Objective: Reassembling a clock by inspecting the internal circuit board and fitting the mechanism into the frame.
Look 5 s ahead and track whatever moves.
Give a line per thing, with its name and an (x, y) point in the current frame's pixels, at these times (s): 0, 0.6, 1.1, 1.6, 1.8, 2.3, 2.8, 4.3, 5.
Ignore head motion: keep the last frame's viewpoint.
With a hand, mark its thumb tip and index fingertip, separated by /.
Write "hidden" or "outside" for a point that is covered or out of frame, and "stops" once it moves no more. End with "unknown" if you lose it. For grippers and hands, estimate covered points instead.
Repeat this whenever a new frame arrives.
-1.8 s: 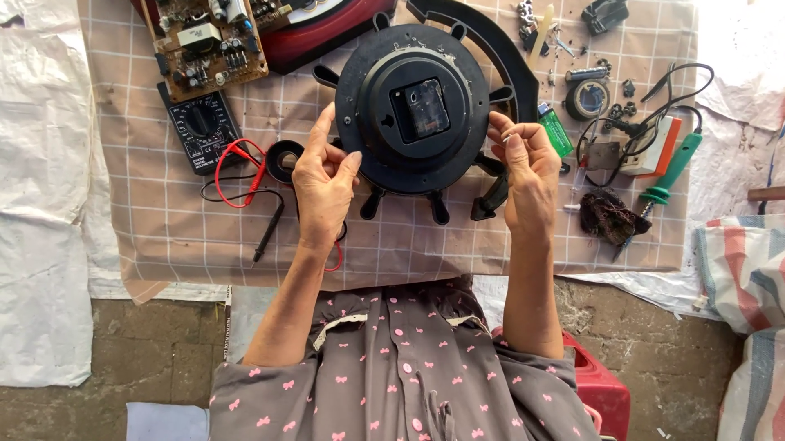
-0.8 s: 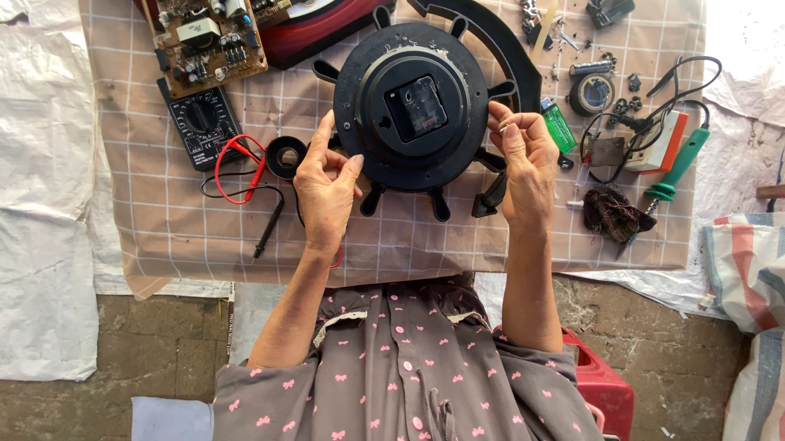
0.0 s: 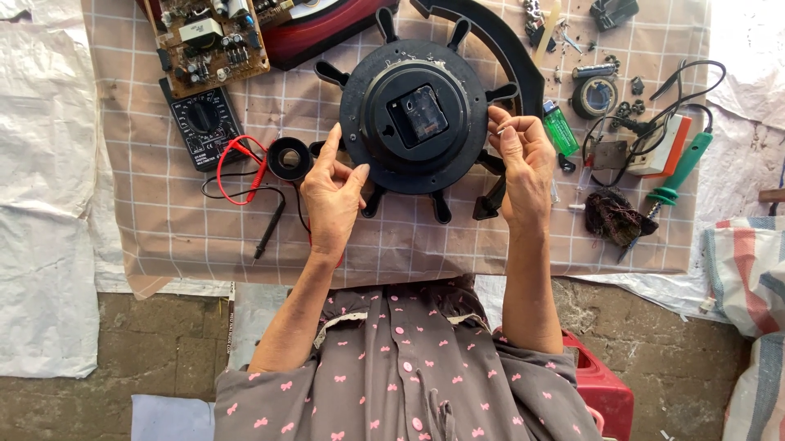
small silver screw: (500, 131) (493, 129) (483, 135) (475, 137) (475, 135) (476, 137) (477, 134) (478, 137) (486, 136)
left hand: (365, 167)/(339, 127) (367, 167)/(340, 129) (369, 170)/(340, 132) (367, 167)/(339, 131) (368, 166)/(338, 130) (371, 165)/(341, 128) (367, 160)/(335, 120) (365, 160)/(323, 122) (457, 145)/(454, 92)
right hand: (505, 122)/(500, 129) (499, 122)/(495, 128) (491, 126)/(488, 133) (486, 132)/(482, 135) (485, 132)/(482, 133) (486, 132)/(483, 135) (487, 130)/(484, 134) (487, 130)/(486, 133) (494, 133)/(493, 134)

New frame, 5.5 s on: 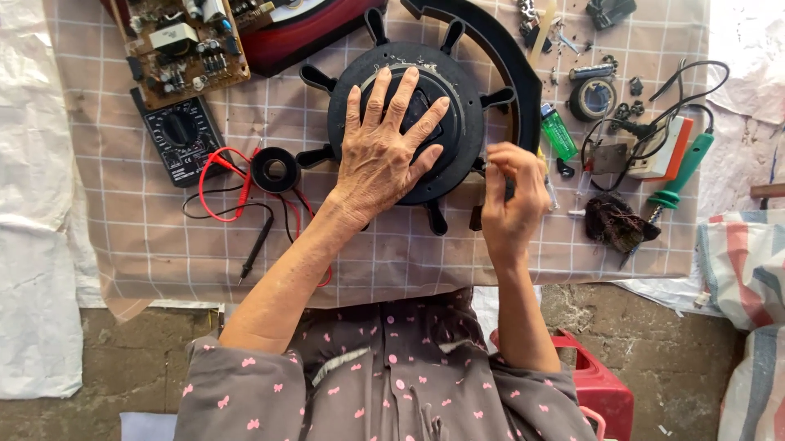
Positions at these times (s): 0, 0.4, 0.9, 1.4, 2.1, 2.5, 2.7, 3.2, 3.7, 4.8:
small silver screw: (486, 163) (461, 188) (447, 182) (480, 176) stops
left hand: (443, 145)/(446, 100) (439, 145)/(441, 100) (441, 144)/(442, 97) (444, 146)/(440, 93) (336, 93)/(337, 74) (335, 89)/(335, 72) (340, 77)/(336, 57) (334, 78)/(337, 66) (331, 76)/(333, 62) (335, 89)/(336, 75)
right hand: (493, 161)/(490, 160) (468, 185)/(467, 186) (451, 183)/(451, 181) (483, 174)/(488, 173) stops

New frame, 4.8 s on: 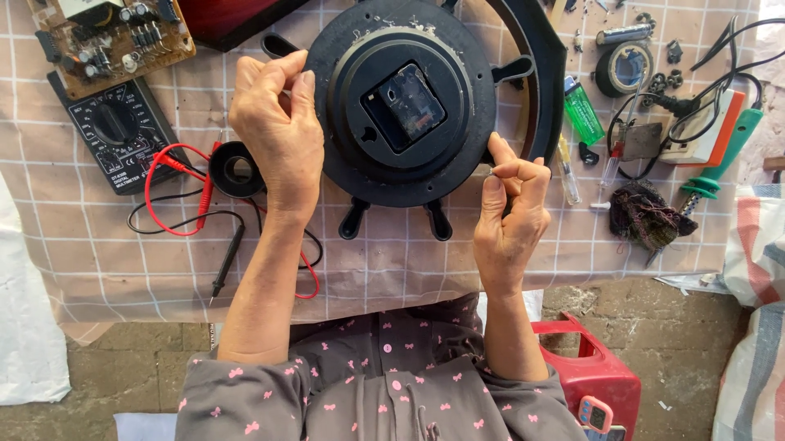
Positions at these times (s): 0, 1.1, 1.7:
right hand: (495, 174)/(499, 181) (484, 174)/(483, 179) (478, 196)/(471, 198)

